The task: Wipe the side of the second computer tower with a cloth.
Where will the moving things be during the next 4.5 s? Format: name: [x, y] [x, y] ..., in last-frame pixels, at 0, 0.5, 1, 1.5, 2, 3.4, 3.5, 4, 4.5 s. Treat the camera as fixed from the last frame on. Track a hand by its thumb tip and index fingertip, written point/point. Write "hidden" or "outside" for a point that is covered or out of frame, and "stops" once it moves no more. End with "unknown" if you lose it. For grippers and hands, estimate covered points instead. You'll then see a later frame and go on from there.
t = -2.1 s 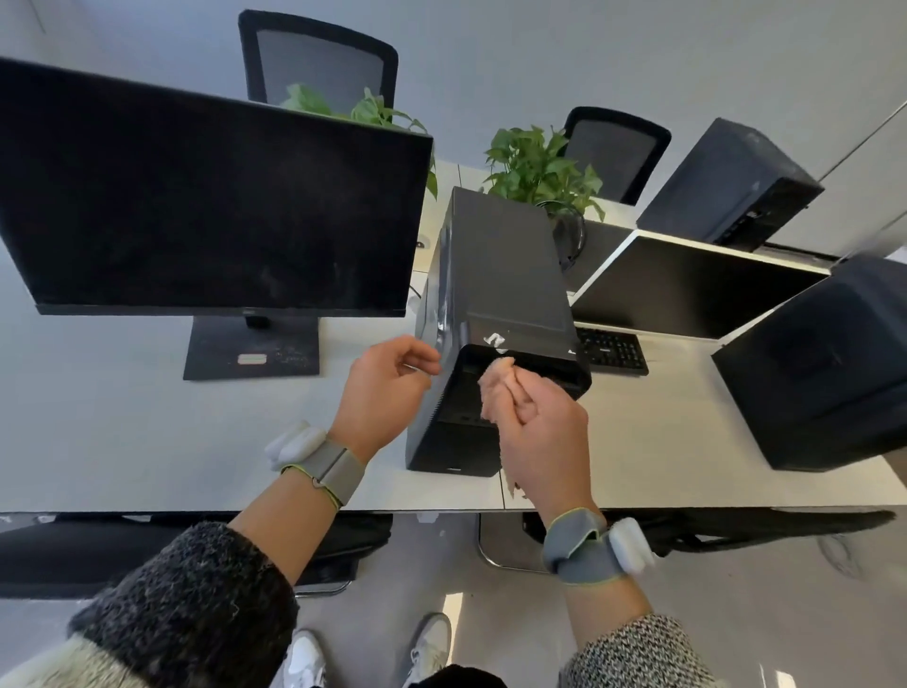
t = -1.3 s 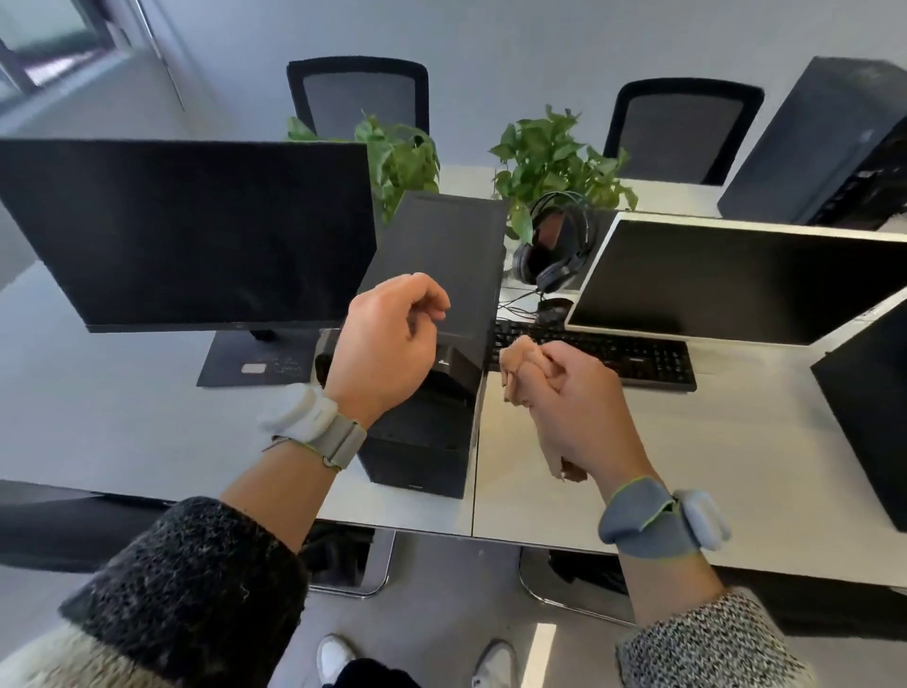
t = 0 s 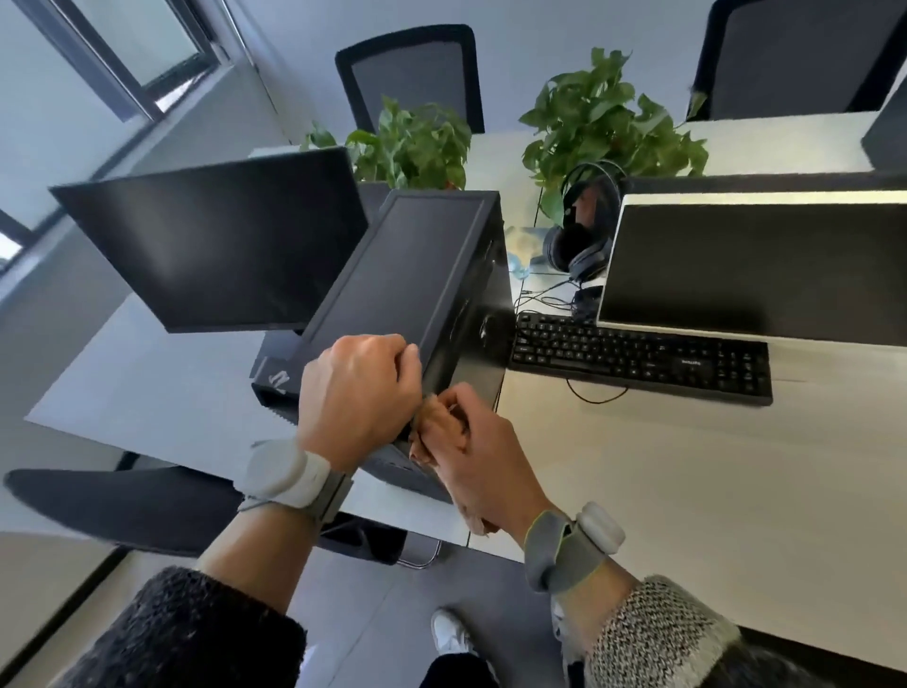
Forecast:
orange cloth: [437, 428] [362, 468] [337, 488] [344, 497] [345, 497] [382, 444] [378, 430] [381, 412] [404, 418]
black computer tower: [408, 323] [386, 348] [382, 364] stops
left hand: [401, 344]/[384, 383] [333, 400]/[292, 435] [302, 368]/[273, 408] [292, 373]/[273, 412] [296, 369]/[281, 406] [289, 374]/[279, 412] stops
right hand: [423, 414]/[431, 421] [349, 461]/[366, 463] [326, 463]/[341, 491] [335, 469]/[359, 520] [335, 481]/[354, 517] [374, 427]/[395, 460] [370, 409]/[391, 444] [374, 392]/[382, 426] [393, 400]/[402, 415]

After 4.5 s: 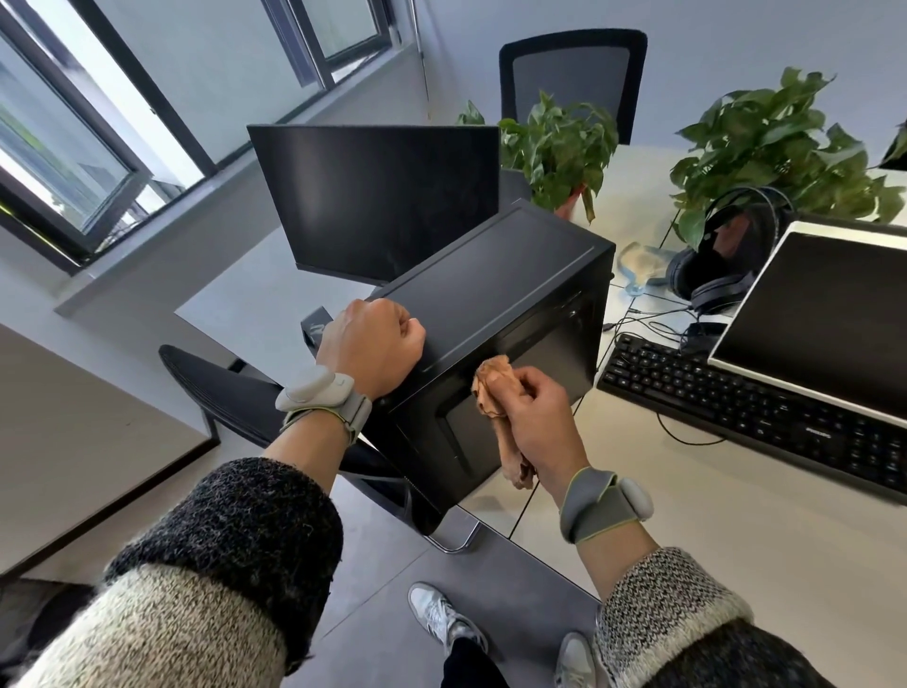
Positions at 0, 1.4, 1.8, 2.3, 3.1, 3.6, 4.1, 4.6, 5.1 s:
orange cloth: [493, 389] [516, 368] [521, 363] [520, 349] [527, 344] [530, 352] [536, 327] [543, 332] [555, 340]
right hand: [488, 368]/[491, 386] [514, 355]/[515, 354] [520, 348]/[522, 349] [520, 333]/[521, 339] [529, 328]/[529, 337] [532, 335]/[530, 349] [541, 307]/[538, 324] [545, 312]/[544, 328] [557, 320]/[553, 339]

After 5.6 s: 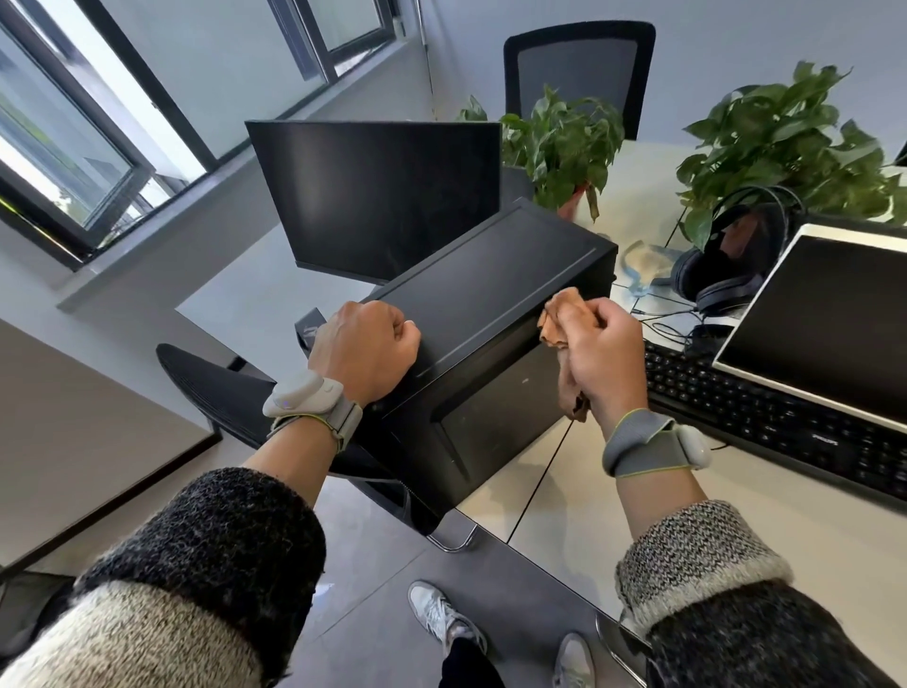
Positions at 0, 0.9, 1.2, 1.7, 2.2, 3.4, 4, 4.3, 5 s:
orange cloth: [563, 321] [564, 332] [570, 309] [582, 318] [599, 297] [618, 276] [605, 328] [604, 328] [596, 334]
right hand: [564, 301]/[563, 324] [566, 311]/[565, 332] [574, 294]/[574, 314] [585, 306]/[589, 319] [605, 285]/[611, 301] [621, 263]/[624, 271] [605, 305]/[610, 321] [604, 307]/[606, 318] [598, 315]/[598, 330]

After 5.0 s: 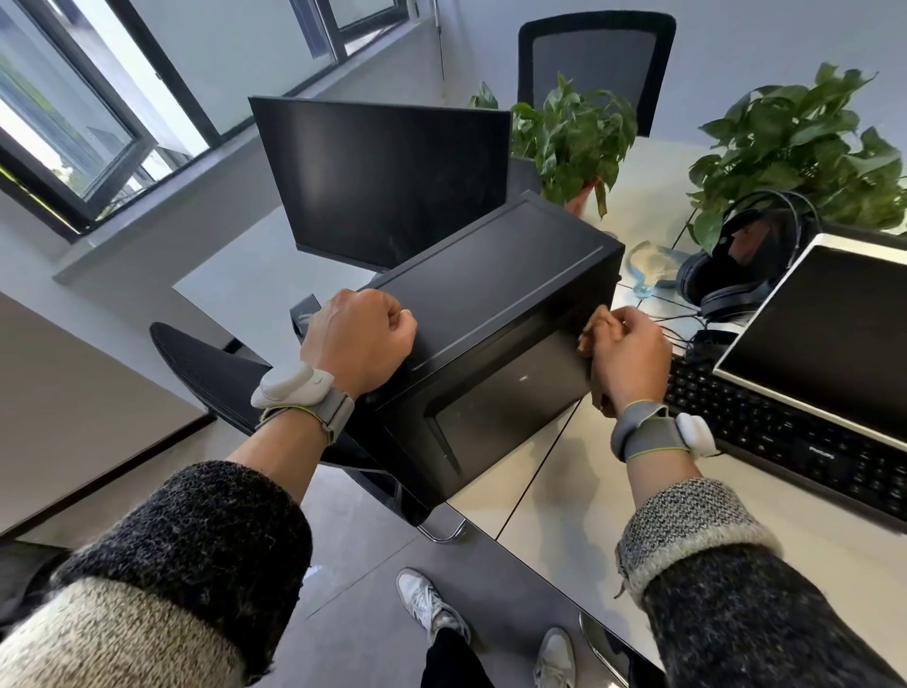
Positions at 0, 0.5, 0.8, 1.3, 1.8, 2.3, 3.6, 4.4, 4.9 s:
orange cloth: [598, 335] [589, 341] [583, 349] [564, 355] [568, 336] [566, 358] [549, 380] [550, 367] [530, 394]
right hand: [601, 315]/[600, 331] [594, 322]/[592, 337] [592, 326]/[587, 339] [570, 334]/[567, 346] [572, 316]/[573, 326] [572, 341]/[568, 351] [558, 358]/[549, 376] [556, 344]/[550, 363] [535, 373]/[530, 389]

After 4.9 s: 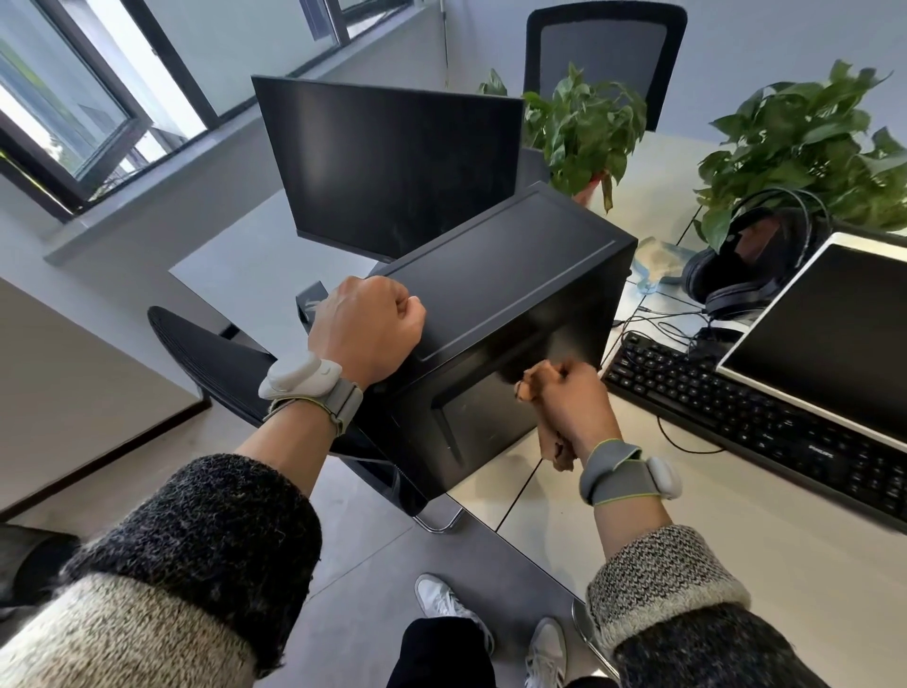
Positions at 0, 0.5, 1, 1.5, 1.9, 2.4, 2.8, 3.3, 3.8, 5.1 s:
orange cloth: [537, 386] [534, 376] [527, 365] [517, 367] [510, 375] [511, 378] [498, 379] [506, 383] [486, 410] [453, 411]
right hand: [543, 365]/[537, 381] [540, 354]/[540, 368] [536, 342]/[535, 357] [524, 344]/[528, 350] [508, 351]/[518, 360] [514, 354]/[520, 360] [503, 358]/[506, 366] [511, 364]/[512, 368] [488, 394]/[496, 391] [440, 412]/[446, 387]

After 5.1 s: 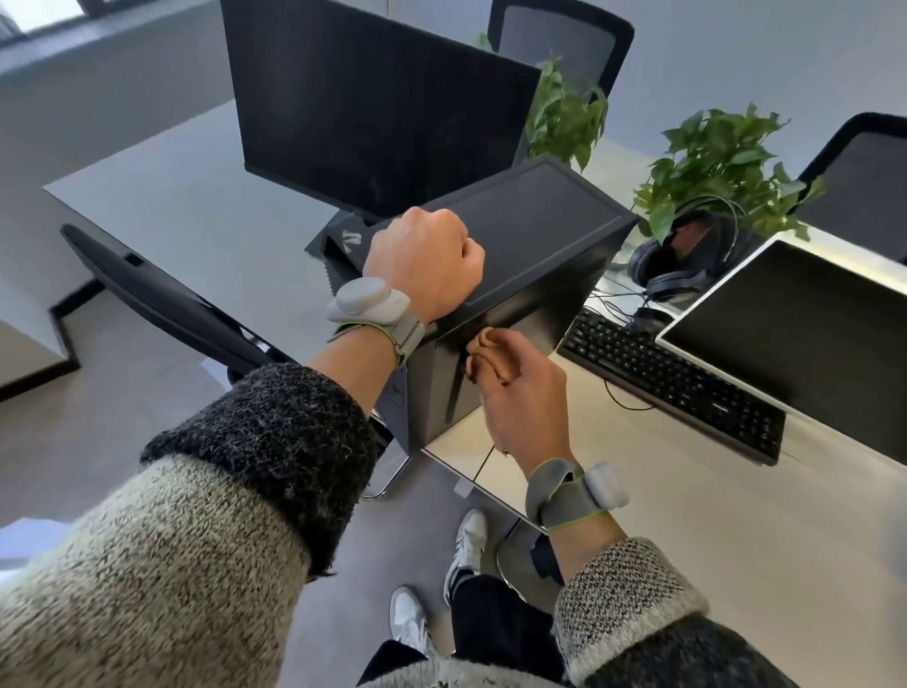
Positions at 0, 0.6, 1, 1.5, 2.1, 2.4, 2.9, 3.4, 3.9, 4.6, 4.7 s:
orange cloth: [489, 357] [477, 367] [463, 381] [450, 397] [437, 382] [429, 397] [424, 384] [435, 401] [439, 419] [442, 401] [444, 413]
right hand: [477, 358]/[482, 335] [470, 375]/[475, 349] [453, 385]/[464, 370] [443, 387]/[457, 376] [425, 377]/[441, 371] [417, 388]/[434, 386] [413, 384]/[429, 384] [425, 394]/[437, 389] [434, 408]/[441, 402] [438, 396]/[446, 389] [439, 406]/[445, 399]

